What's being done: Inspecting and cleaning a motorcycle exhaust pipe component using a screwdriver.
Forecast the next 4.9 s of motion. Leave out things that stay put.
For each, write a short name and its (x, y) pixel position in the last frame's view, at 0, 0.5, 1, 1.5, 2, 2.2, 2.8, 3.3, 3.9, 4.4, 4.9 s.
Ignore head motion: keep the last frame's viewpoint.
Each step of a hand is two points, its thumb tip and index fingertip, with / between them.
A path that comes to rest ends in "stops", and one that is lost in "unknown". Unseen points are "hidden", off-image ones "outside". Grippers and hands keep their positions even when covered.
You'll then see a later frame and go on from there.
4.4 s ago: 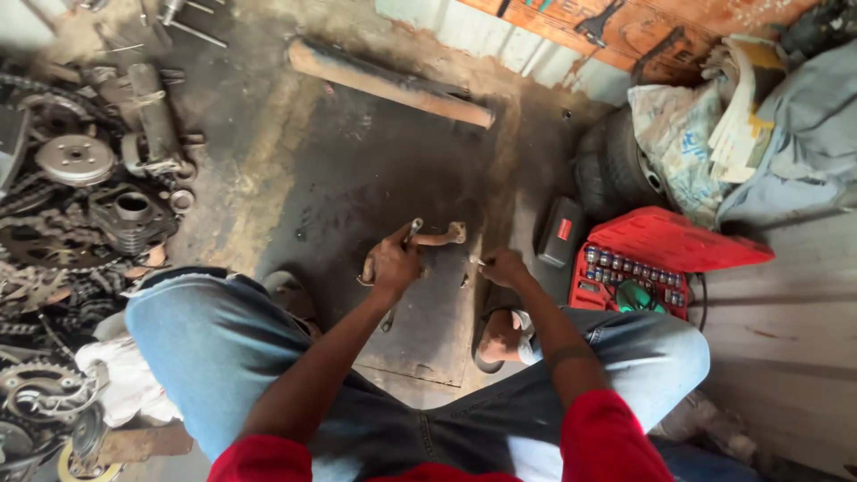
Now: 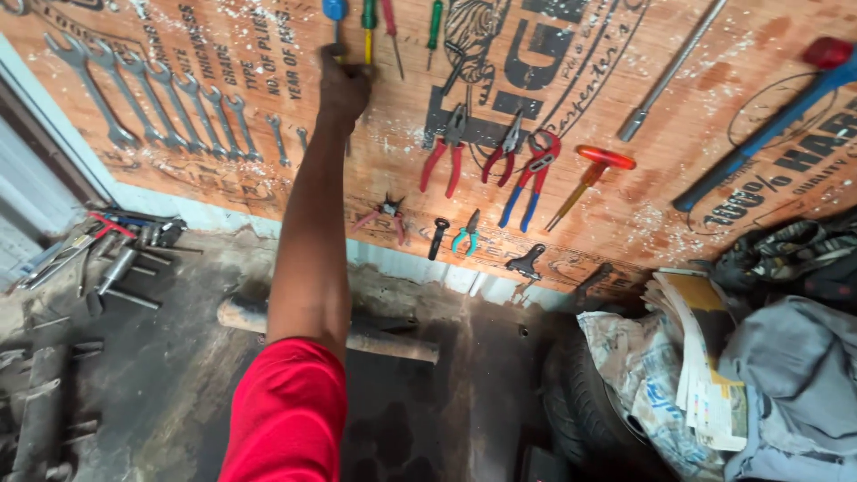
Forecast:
green and yellow screwdriver: (368, 43) (364, 47) (404, 361) outside outside outside outside outside outside outside outside
left hand: (362, 69)/(345, 50) (374, 68)/(363, 66) (382, 372)/(381, 367) outside outside outside outside outside outside outside outside

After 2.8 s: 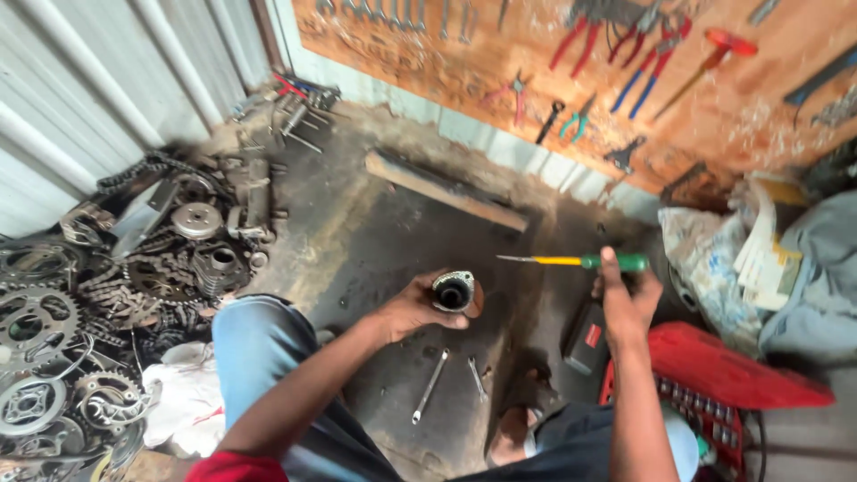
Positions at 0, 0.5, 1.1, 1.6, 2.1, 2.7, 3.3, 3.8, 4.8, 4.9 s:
rusty curved exhaust pipe: (455, 293) (403, 278) (413, 253) (382, 258) (369, 272) (319, 240) (319, 245) (322, 248) (395, 252) (395, 252)
green and yellow screwdriver: (569, 261) (498, 294) (464, 295) (488, 288) (518, 263) (492, 294) (497, 289) (496, 289) (470, 302) (474, 303)
left hand: (461, 322)/(471, 285) (401, 239)/(455, 261) (461, 291)/(456, 249) (425, 252)/(424, 246) (433, 257)/(419, 260) (408, 235)/(406, 215) (413, 227)/(410, 220) (410, 226)/(408, 222) (427, 251)/(429, 230) (423, 250)/(427, 229)
right hand: (603, 253)/(604, 265) (486, 287)/(491, 271) (451, 301)/(450, 298) (511, 269)/(501, 281) (526, 311)/(534, 300) (509, 328)/(514, 305) (522, 316)/(525, 300) (527, 320)/(521, 304) (480, 318)/(480, 296) (477, 318)/(477, 294)

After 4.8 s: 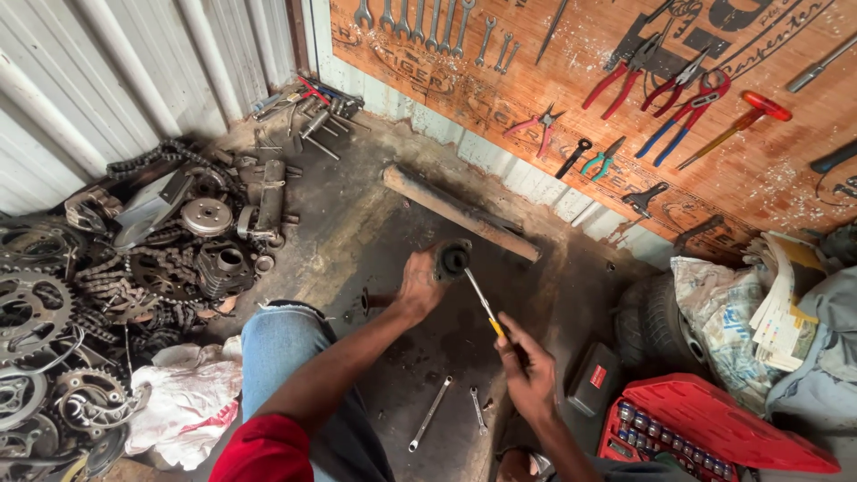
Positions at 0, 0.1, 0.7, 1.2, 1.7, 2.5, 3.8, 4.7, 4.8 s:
rusty curved exhaust pipe: (439, 268) (439, 268) (444, 269) (447, 273) (444, 272) (448, 284) stops
green and yellow screwdriver: (495, 325) (499, 326) (488, 328) (494, 326) (491, 324) (484, 326) (522, 330) (485, 343) (484, 343)
left hand: (452, 268)/(457, 247) (449, 266)/(455, 246) (452, 266)/(457, 247) (458, 274)/(461, 259) (456, 273)/(459, 264) (454, 291)/(453, 277) (462, 299)/(459, 281) stops
right hand: (504, 342)/(505, 320) (501, 342)/(502, 317) (487, 341)/(491, 317) (494, 339)/(497, 316) (492, 340)/(495, 316) (484, 338)/(491, 310) (519, 339)/(512, 313) (477, 347)/(481, 323) (477, 346)/(481, 322)

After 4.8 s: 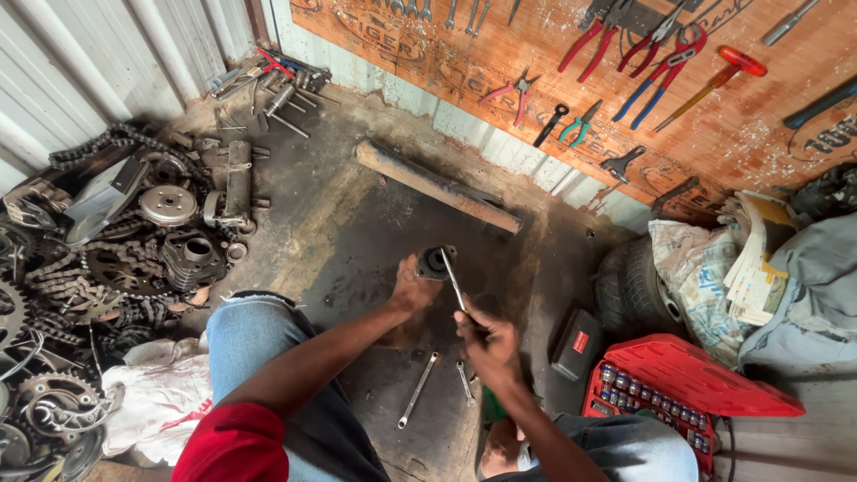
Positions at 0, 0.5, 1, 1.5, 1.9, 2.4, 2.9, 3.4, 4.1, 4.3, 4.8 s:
rusty curved exhaust pipe: (428, 268) (432, 274) (436, 280) (427, 284) (424, 284) (424, 284) (420, 282) (447, 290) (417, 290) (424, 304) (413, 331)
green and yellow screwdriver: (466, 319) (503, 310) (501, 314) (487, 323) (485, 326) (479, 332) (468, 334) (495, 307) (503, 309) stops
left hand: (439, 275)/(438, 260) (445, 275)/(447, 267) (453, 302)/(455, 291) (445, 296)/(442, 284) (441, 296)/(440, 283) (439, 295)/(437, 283) (437, 291)/(433, 277) (461, 301)/(463, 286) (434, 292)/(430, 289) (435, 311)/(435, 298) (428, 341)/(432, 324)
right hand: (459, 322)/(461, 298) (505, 323)/(491, 295) (507, 339)/(490, 303) (487, 333)/(480, 311) (486, 339)/(476, 311) (473, 335)/(471, 315) (463, 335)/(459, 318) (492, 318)/(489, 293) (500, 313)/(516, 282) (500, 311)/(514, 282) (499, 306)/(507, 282)

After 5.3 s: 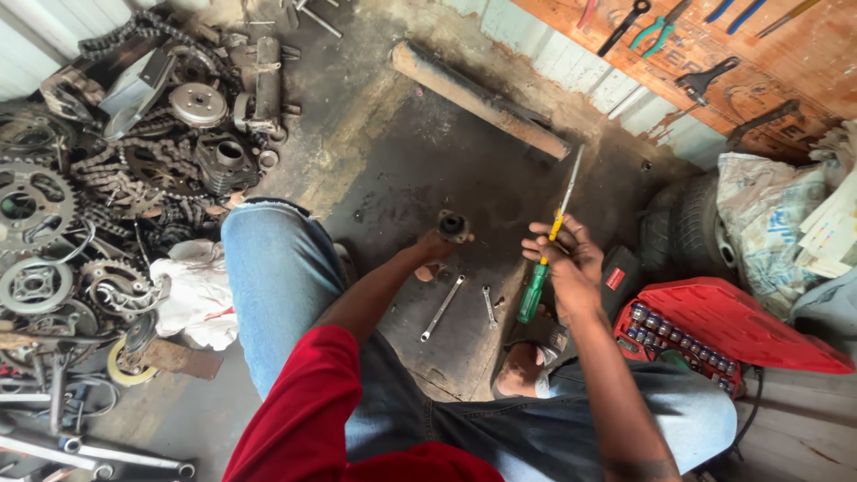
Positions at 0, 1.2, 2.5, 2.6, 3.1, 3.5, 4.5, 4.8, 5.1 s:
rusty curved exhaust pipe: (445, 238) (412, 236) (506, 91) (522, 94) (430, 150) (440, 132) (392, 144) stops
green and yellow screwdriver: (550, 241) (556, 232) (580, 234) (579, 237) (614, 256) (523, 271) (491, 282) (484, 285) (477, 280)
left hand: (468, 239)/(465, 228) (385, 195)/(401, 207) (509, 187)/(530, 172) (499, 165)/(493, 167) (449, 143)/(457, 163) (465, 133)/(466, 148) (429, 145)/(427, 151) (427, 144)/(423, 156) (428, 146)/(426, 161)
right hand: (543, 239)/(557, 213) (549, 233)/(556, 217) (531, 227)/(541, 224) (530, 227)/(543, 224) (605, 226)/(599, 217) (520, 244)/(514, 244) (488, 288)/(487, 255) (482, 287)/(482, 256) (472, 281)/(476, 248)

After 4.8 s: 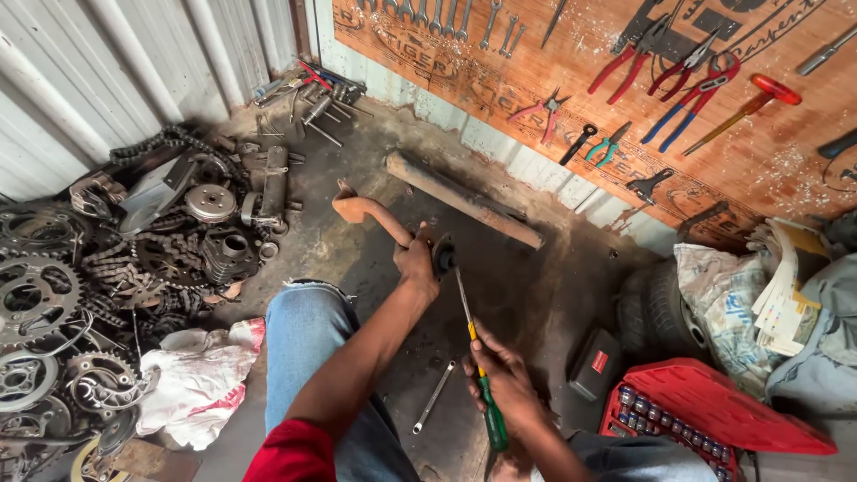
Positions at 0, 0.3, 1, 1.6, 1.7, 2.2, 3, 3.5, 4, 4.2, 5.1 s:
rusty curved exhaust pipe: (394, 226) (394, 228) (405, 236) (407, 243) (406, 243) (413, 236) (412, 234) (427, 224) (429, 225) (435, 225) (421, 239)
green and yellow screwdriver: (477, 345) (470, 340) (469, 333) (468, 335) (472, 334) (530, 345) (518, 316) (511, 325) (512, 322) (489, 336) (474, 339)
left hand: (424, 224)/(420, 234) (424, 226)/(423, 238) (431, 232)/(435, 242) (433, 241)/(437, 247) (435, 242)/(438, 249) (436, 234)/(438, 243) (443, 237)/(441, 242) (456, 247)/(444, 249) (452, 258)/(443, 255) (452, 257)/(445, 256) (448, 265)/(439, 264)
right hand: (475, 346)/(474, 319) (466, 340)/(468, 312) (463, 346)/(470, 314) (465, 348)/(469, 315) (469, 348)/(472, 314) (505, 355)/(516, 332) (529, 337)/(518, 309) (528, 358)/(513, 317) (527, 352)/(512, 316) (496, 358)/(491, 341) (477, 349)/(476, 345)

